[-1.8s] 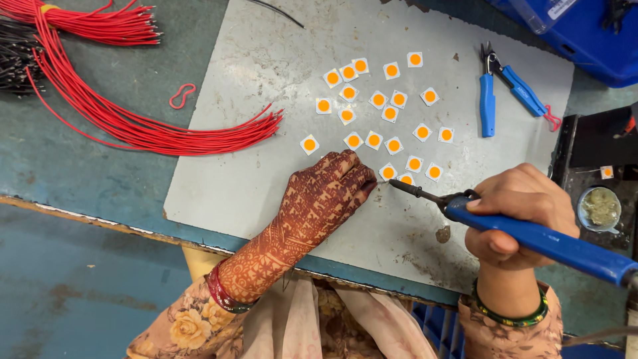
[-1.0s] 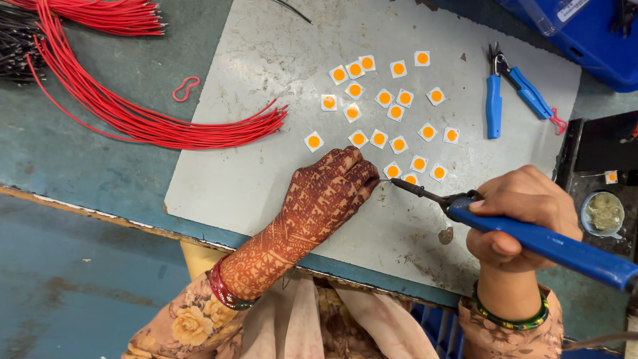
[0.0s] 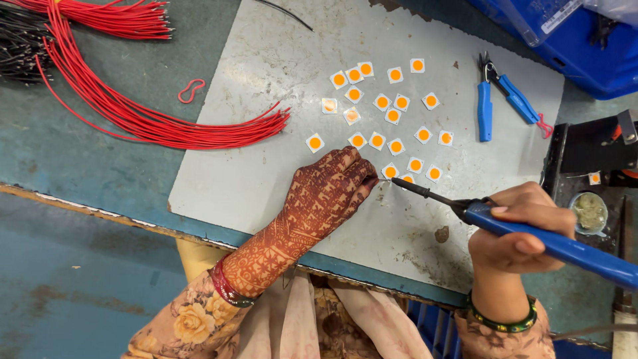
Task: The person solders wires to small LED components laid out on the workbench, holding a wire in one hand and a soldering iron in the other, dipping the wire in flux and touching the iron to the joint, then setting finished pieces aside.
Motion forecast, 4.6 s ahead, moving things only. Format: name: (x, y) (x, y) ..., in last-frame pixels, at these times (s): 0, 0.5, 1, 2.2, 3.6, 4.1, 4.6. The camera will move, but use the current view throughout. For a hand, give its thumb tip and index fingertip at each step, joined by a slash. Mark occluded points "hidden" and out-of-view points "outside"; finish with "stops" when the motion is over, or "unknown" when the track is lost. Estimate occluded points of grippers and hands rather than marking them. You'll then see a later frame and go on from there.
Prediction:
blue soldering iron: (516, 231) (512, 230) (509, 230) (509, 220) (503, 247) (505, 236) (496, 232)
right hand: (533, 249)/(521, 213) (529, 245)/(518, 210) (526, 248)/(511, 212) (540, 246)/(526, 211) (528, 280)/(518, 235) (530, 256)/(518, 219) (510, 249)/(502, 213)

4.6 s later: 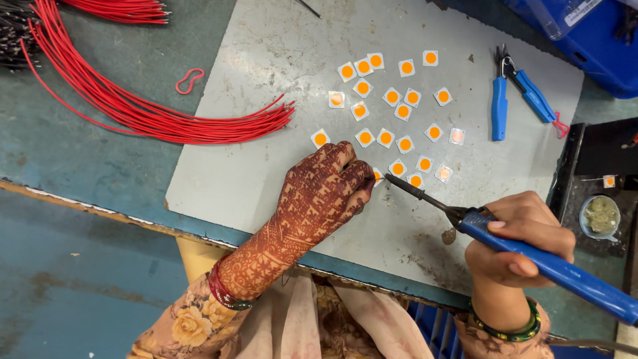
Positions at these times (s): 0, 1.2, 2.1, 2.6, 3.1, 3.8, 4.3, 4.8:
blue soldering iron: (511, 244) (500, 253) (482, 248) (480, 249) (504, 234) (508, 245) (508, 240) (489, 232)
thin silver solder wire: (377, 179) (355, 180) (357, 179) (354, 171) (371, 176) (379, 176) (371, 170) (340, 168)
left hand: (366, 189)/(366, 176) (341, 190)/(346, 176) (347, 185)/(346, 173) (342, 179)/(344, 166) (355, 188)/(360, 174) (358, 205)/(371, 177) (355, 175)/(361, 162) (331, 172)/(331, 160)
right hand: (527, 265)/(517, 224) (517, 288)/(517, 231) (474, 266)/(476, 217) (471, 265)/(471, 218) (537, 261)/(525, 215) (506, 257)/(501, 213) (523, 264)/(515, 218) (520, 266)/(517, 209)

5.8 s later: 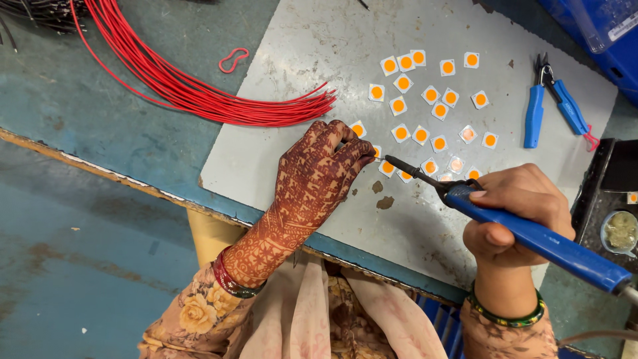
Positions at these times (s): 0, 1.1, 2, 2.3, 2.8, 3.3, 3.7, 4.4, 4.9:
blue soldering iron: (508, 223) (522, 247) (519, 232) (517, 242) (517, 249) (512, 258) (518, 235) (493, 198) (490, 198)
thin silver solder wire: (378, 160) (388, 175) (376, 157) (389, 173) (386, 173) (387, 174) (370, 173) (357, 147) (357, 146)
left hand: (369, 159)/(367, 149) (375, 180)/(379, 170) (359, 170)/(367, 156) (376, 182)/(385, 166) (378, 178)/(385, 162) (376, 177)/(380, 164) (351, 182)/(361, 170) (345, 153)/(349, 133) (345, 151)/(348, 132)
right hand: (490, 232)/(498, 189) (517, 254)/(513, 213) (546, 262)/(537, 213) (526, 259)/(520, 216) (517, 259)/(510, 218) (497, 272)/(495, 224) (553, 271)/(545, 223) (487, 218)/(495, 174) (483, 216)/(492, 172)

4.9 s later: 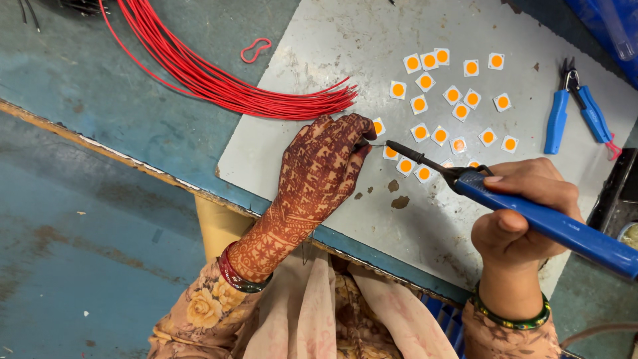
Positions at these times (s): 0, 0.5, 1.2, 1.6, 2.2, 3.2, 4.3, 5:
blue soldering iron: (511, 204) (508, 212) (524, 228) (522, 230) (519, 239) (505, 161) (504, 174) (497, 190)
thin silver solder wire: (376, 146) (374, 144) (390, 159) (389, 159) (376, 148) (367, 121) (364, 125) (360, 135)
left hand: (363, 150)/(368, 131) (361, 149)/(365, 129) (378, 163)/(385, 145) (377, 165)/(385, 147) (366, 152)/(368, 134) (356, 120)/(356, 109) (348, 131)/(352, 119) (345, 137)/(344, 127)
right hand: (505, 223)/(514, 179) (501, 228)/(514, 184) (527, 244)/(536, 200) (521, 242)/(526, 199) (516, 252)/(522, 208) (501, 169)/(497, 137) (512, 191)/(516, 150) (494, 202)/(498, 162)

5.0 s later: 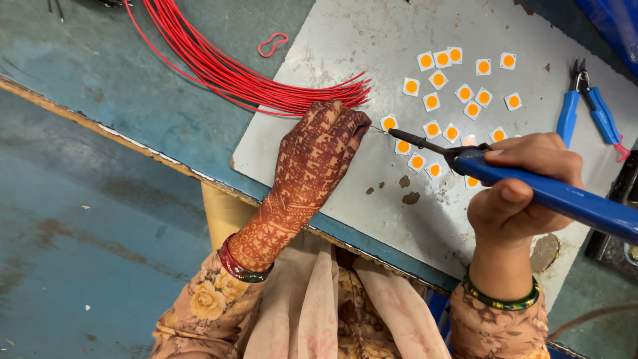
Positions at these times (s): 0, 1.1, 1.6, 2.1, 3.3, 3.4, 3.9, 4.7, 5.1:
blue soldering iron: (513, 181) (512, 181) (508, 184) (533, 169) (581, 172) (577, 171) (567, 174) (551, 185) (550, 178)
thin silver solder wire: (376, 129) (377, 127) (377, 126) (380, 122) (436, 119) (435, 118) (434, 117) (417, 114) (419, 118)
left hand: (361, 130)/(360, 120) (363, 128)/(359, 119) (363, 130)/(361, 118) (367, 126)/(366, 114) (423, 118)/(424, 108) (423, 119)/(423, 108) (420, 119)/(424, 107) (409, 111)/(407, 102) (411, 112)/(408, 105)
right hand: (511, 191)/(513, 154) (510, 188)/(510, 154) (494, 192)/(503, 155) (598, 194)/(576, 160) (583, 173)/(571, 149) (579, 176)/(570, 152) (562, 180)/(563, 154) (554, 194)/(553, 161) (550, 188)/(549, 158)

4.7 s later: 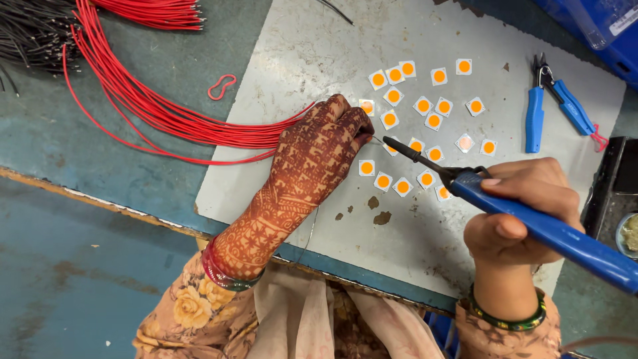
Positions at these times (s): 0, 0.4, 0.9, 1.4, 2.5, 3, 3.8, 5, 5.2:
blue soldering iron: (510, 209) (509, 202) (505, 206) (512, 204) (543, 181) (535, 183) (542, 202) (534, 211) (554, 189)
thin silver solder wire: (376, 139) (379, 142) (378, 143) (376, 130) (407, 137) (406, 136) (411, 153) (412, 142) (416, 142)
left hand: (367, 137)/(364, 128) (370, 138)/(366, 131) (370, 139)/(366, 131) (366, 131)/(364, 120) (398, 134)/(392, 127) (395, 132)/(390, 128) (401, 152)/(398, 143) (401, 145)/(399, 134) (407, 144)/(407, 133)
right hand: (510, 223)/(514, 179) (506, 217)/(509, 177) (494, 214)/(501, 177) (533, 229)/(533, 183) (549, 188)/(538, 163) (536, 191)/(533, 164) (555, 216)/(548, 180) (555, 227)/(551, 186) (614, 215)/(589, 179)

